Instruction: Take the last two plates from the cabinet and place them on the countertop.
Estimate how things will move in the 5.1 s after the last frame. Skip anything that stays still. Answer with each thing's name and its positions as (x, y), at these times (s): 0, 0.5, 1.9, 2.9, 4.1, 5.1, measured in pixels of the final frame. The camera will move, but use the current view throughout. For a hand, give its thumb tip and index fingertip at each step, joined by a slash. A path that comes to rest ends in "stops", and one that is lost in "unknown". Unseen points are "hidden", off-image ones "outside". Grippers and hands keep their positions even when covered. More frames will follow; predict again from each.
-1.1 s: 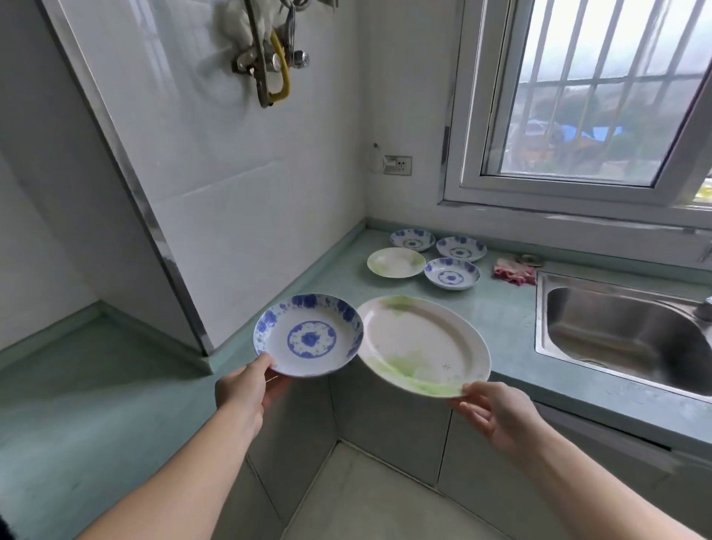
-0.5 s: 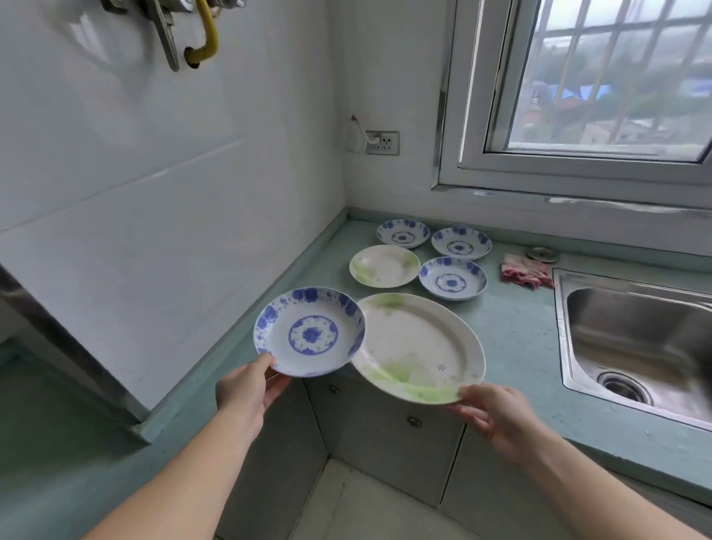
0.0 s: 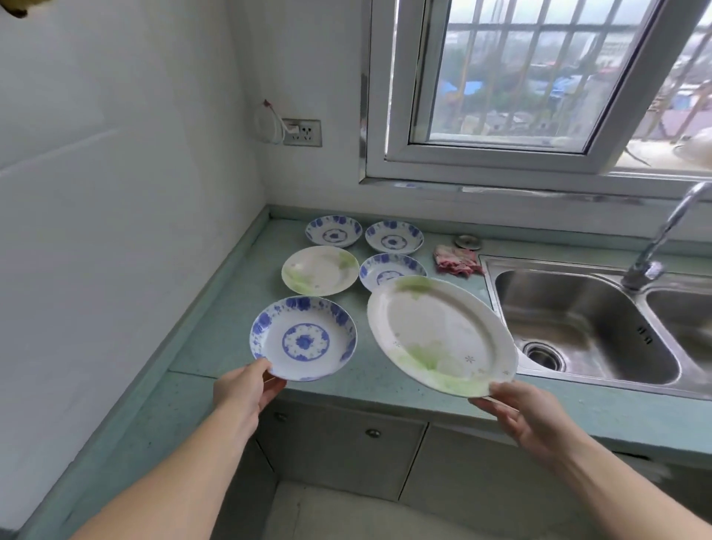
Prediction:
blue and white floral plate: (304, 338) (377, 340) (396, 344) (393, 337) stops
large oval white and green plate: (442, 335) (465, 307) (474, 289) (274, 319) stops
left hand: (272, 369)/(271, 367) (352, 368)/(351, 365) (369, 353)/(365, 356) (227, 376)/(232, 374) (231, 389)/(233, 389) (241, 362)/(245, 362)
right hand: (485, 393)/(481, 389) (501, 368)/(496, 356) (506, 348)/(501, 338) (326, 356)/(324, 353) (324, 352)/(324, 347) (326, 347)/(325, 343)

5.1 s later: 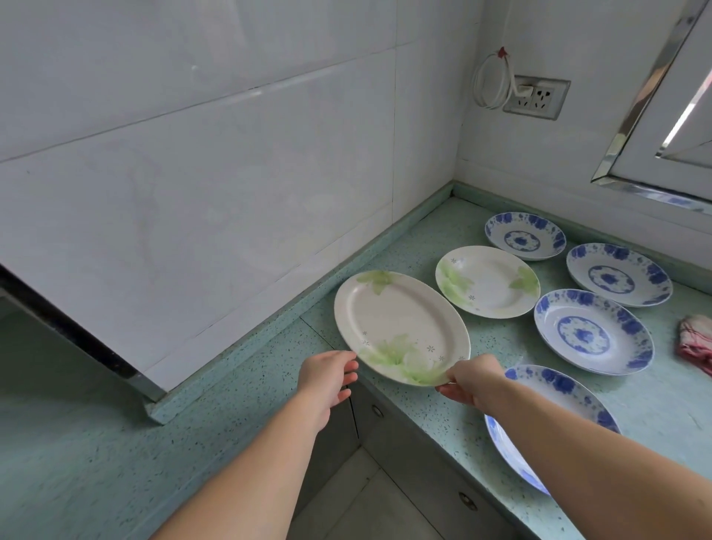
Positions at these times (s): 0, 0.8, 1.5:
left hand: (352, 355)/(356, 356) (341, 350)/(346, 350) (357, 331)/(363, 334)
right hand: (450, 381)/(452, 374) (459, 362)/(462, 363) (469, 344)/(469, 350)

